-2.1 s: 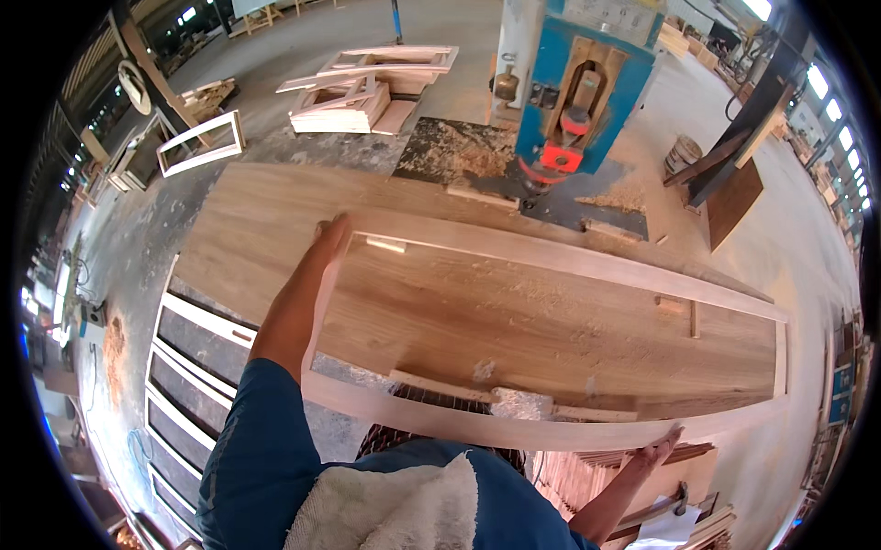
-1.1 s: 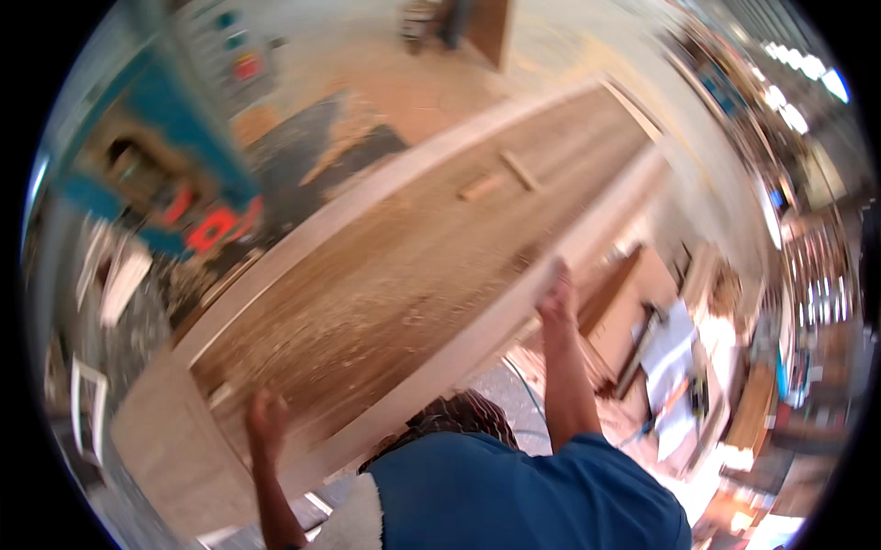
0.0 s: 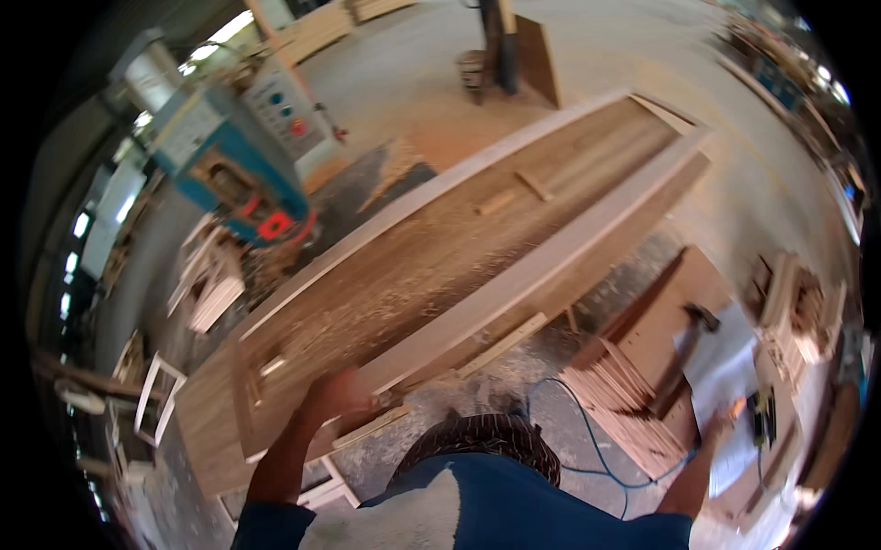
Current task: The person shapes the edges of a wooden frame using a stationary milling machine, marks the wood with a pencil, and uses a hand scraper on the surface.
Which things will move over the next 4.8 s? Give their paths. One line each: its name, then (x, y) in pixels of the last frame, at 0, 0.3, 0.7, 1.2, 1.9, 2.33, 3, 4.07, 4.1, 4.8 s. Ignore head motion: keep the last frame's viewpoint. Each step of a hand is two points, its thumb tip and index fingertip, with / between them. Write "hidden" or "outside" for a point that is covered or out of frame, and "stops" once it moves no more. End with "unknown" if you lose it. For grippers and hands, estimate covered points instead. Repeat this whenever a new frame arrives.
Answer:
long pale wooden frame: (434, 261) (413, 281) (426, 289) (416, 303) (418, 296) (416, 298) (433, 293) (424, 299) (419, 300) (413, 301)
orange air blow gun with blue hose: (734, 410) (752, 405) (536, 379) (559, 320) (557, 330) (432, 399) (570, 342) (531, 396) (525, 399) (367, 441)
left hand: (372, 405)/(355, 383) (374, 418)/(354, 391) (398, 421)/(384, 392) (404, 423)/(386, 394) (406, 417)/(391, 390) (405, 409)/(393, 389) (416, 413)/(402, 390) (419, 409)/(401, 385) (418, 410)/(401, 385) (340, 401)/(334, 403)
right hand: (719, 400)/(732, 397) (747, 401)/(756, 400) (544, 387)/(548, 374) (559, 319)/(569, 319) (553, 330)/(558, 328) (435, 397)/(445, 385) (571, 348)/(577, 348) (536, 403)/(535, 387) (533, 405)/(532, 389) (385, 440)/(397, 425)

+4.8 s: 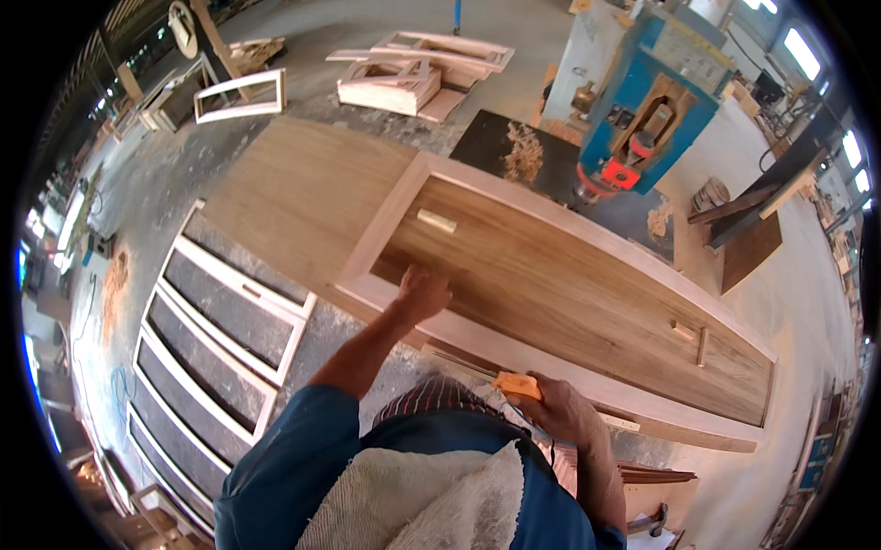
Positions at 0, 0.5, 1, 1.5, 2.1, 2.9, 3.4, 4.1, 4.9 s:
long pale wooden frame: (557, 296) (560, 296) (616, 309) stops
orange air blow gun with blue hose: (519, 386) (503, 364) (577, 337) (618, 324) (665, 358) (615, 430) (595, 472) (601, 471) (671, 465)
left hand: (453, 298)/(444, 291) (433, 285)/(428, 285) (488, 303)/(488, 312) (471, 343)/(468, 337) (556, 383)/(570, 352) (609, 440)/(617, 433) (593, 466)/(583, 457) (581, 482)/(573, 466) (663, 477)/(670, 458)
right hand: (518, 393)/(526, 388) (502, 375)/(514, 367) (572, 351)/(584, 352) (615, 327)/(621, 332) (651, 353)/(647, 352) (670, 459)/(661, 453) (617, 486)/(619, 485) (635, 500)/(633, 502) (613, 500)/(615, 493)

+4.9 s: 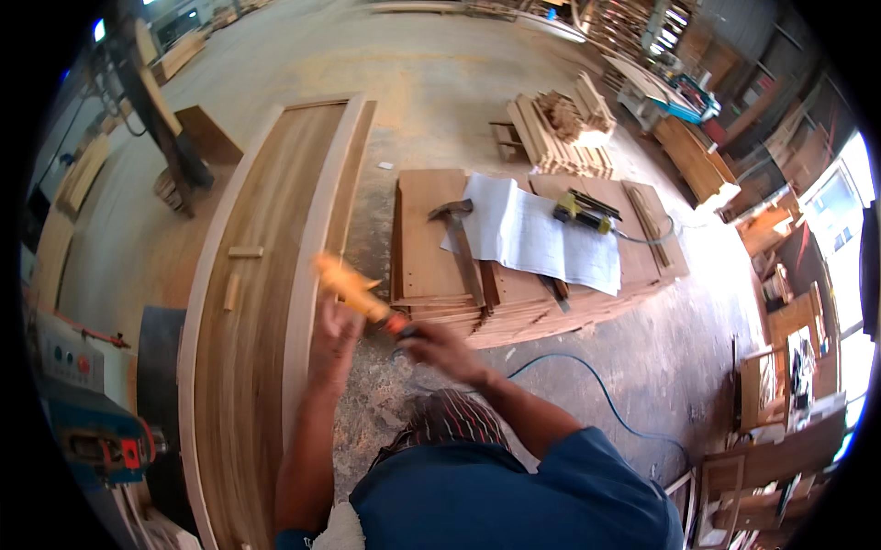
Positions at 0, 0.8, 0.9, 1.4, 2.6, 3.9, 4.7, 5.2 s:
long pale wooden frame: (251, 330) (251, 330) (261, 384) (276, 382) (277, 404) (269, 421) (246, 452) (270, 431)
large wooden jig board with stop blocks: (252, 378) (252, 378) (252, 378) (252, 378) (252, 378) (252, 378) (306, 459) (273, 488)
left hand: (355, 318)/(343, 296) outside outside outside outside outside outside outside
right hand: (414, 343)/(408, 335) (425, 239)/(428, 240) (397, 238)/(404, 244) (315, 250)/(352, 232) (324, 233)/(335, 203) (217, 294)/(215, 276) (281, 231)/(286, 215) (327, 221)/(330, 208)

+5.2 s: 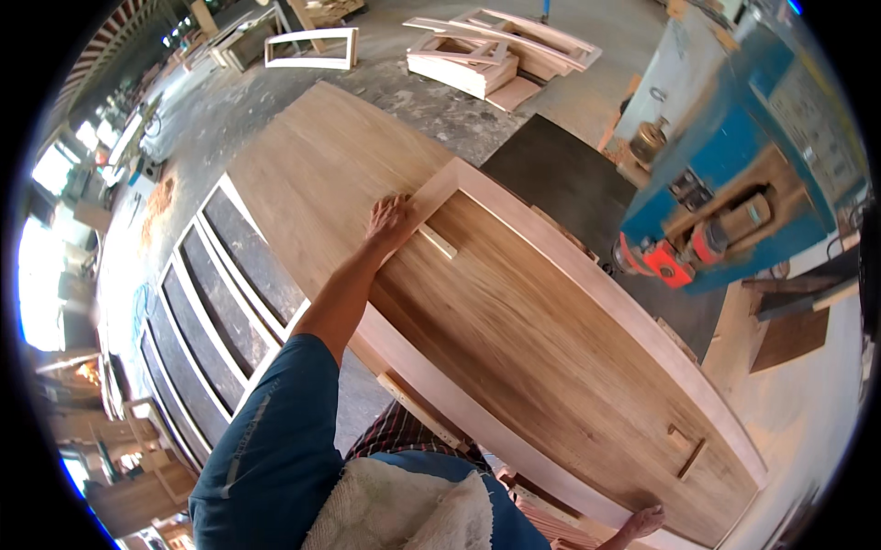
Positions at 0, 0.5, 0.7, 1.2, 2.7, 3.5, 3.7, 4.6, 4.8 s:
long pale wooden frame: (544, 351) (500, 323) (473, 303) (469, 293) (530, 305) (531, 314) (532, 327) (595, 386) (595, 378)
large wooden jig board with stop blocks: (489, 309) (489, 309) (471, 305) (474, 310) (481, 297) stops
left hand: (422, 207)/(411, 194) (351, 203)/(332, 196) (281, 216)/(260, 225) (274, 227)/(279, 241) (432, 179)/(419, 162) (477, 180)/(471, 152) (470, 184)/(462, 155) (518, 190)/(518, 176) (560, 220)/(560, 211)
right hand: (658, 507)/(665, 510) (515, 244)/(517, 238) (480, 203)/(490, 195) (455, 176)/(473, 156) (465, 187)/(471, 171) (521, 345)/(530, 324) (522, 342)/(530, 320) (674, 410)/(674, 406) (737, 377)/(740, 372)

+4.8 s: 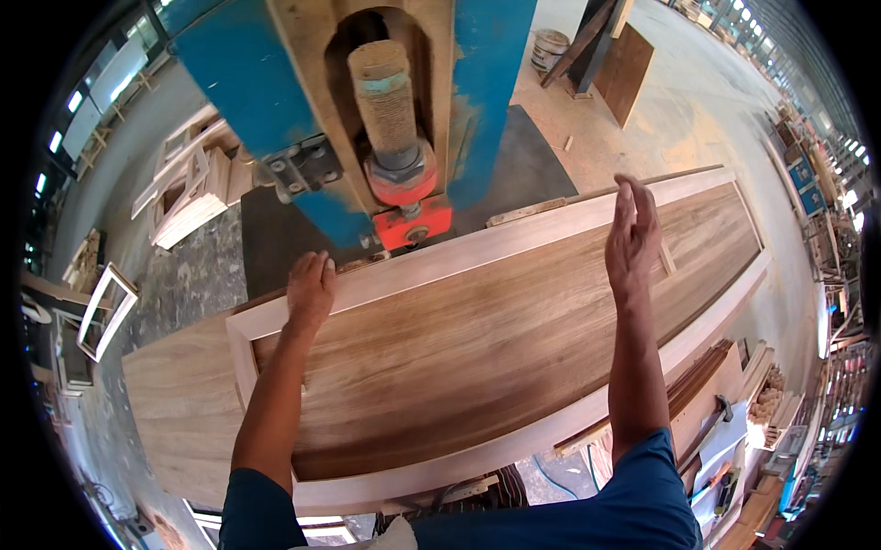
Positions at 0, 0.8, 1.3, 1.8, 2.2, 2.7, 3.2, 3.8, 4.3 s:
long pale wooden frame: (496, 344) (479, 362) (472, 364) (457, 352) (458, 352) (483, 355) (462, 348) (480, 324) (477, 350)
large wooden jig board with stop blocks: (434, 364) (419, 377) (401, 384) (372, 379) (374, 379) (406, 372) (401, 364) (401, 364) (417, 369)
left hand: (327, 266)/(321, 258) (330, 278)/(325, 291) (342, 288)/(329, 290) (338, 283)/(323, 283) (332, 283)/(315, 282) (298, 285)/(296, 287) (334, 462)/(323, 456) (344, 403)/(333, 396) (352, 265)/(344, 273)
right hand: (618, 193)/(616, 182) (516, 217)/(533, 226) (520, 214)/(533, 223) (530, 213)/(538, 217) (541, 213)/(544, 212) (530, 207)/(542, 216) (527, 203)/(534, 209) (524, 200)/(527, 208) (532, 205)/(543, 217)

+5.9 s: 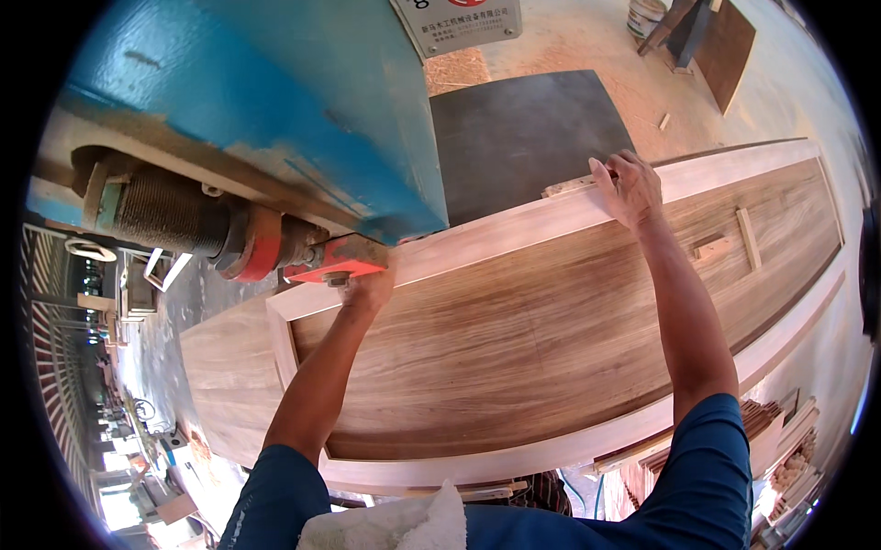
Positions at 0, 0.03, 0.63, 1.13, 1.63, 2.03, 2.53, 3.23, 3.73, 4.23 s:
long pale wooden frame: (551, 330) (553, 331) (559, 332) (565, 332) (567, 334) (567, 336) (547, 334) (483, 295) (454, 290) (449, 282)
large wooden jig board with stop blocks: (482, 353) (484, 354) (491, 356) (497, 357) (499, 357) (499, 358) (478, 352) (423, 300) (400, 293) (394, 286)
left hand: (387, 249)/(383, 243) (388, 248)/(385, 243) (382, 270)/(374, 254) (386, 276)/(381, 259) (389, 276)/(385, 263) (385, 277)/(377, 264) (377, 266)/(373, 252) (402, 180)/(404, 175) (392, 181)/(397, 176) (384, 167)/(389, 158)
right hand: (596, 162)/(614, 179) (598, 162)/(617, 180) (592, 165)/(612, 182) (594, 164)/(608, 181) (593, 164)/(609, 181) (598, 163)/(614, 182) (606, 154)/(610, 171) (610, 144)/(620, 166) (599, 142)/(609, 166) (601, 140)/(611, 164)

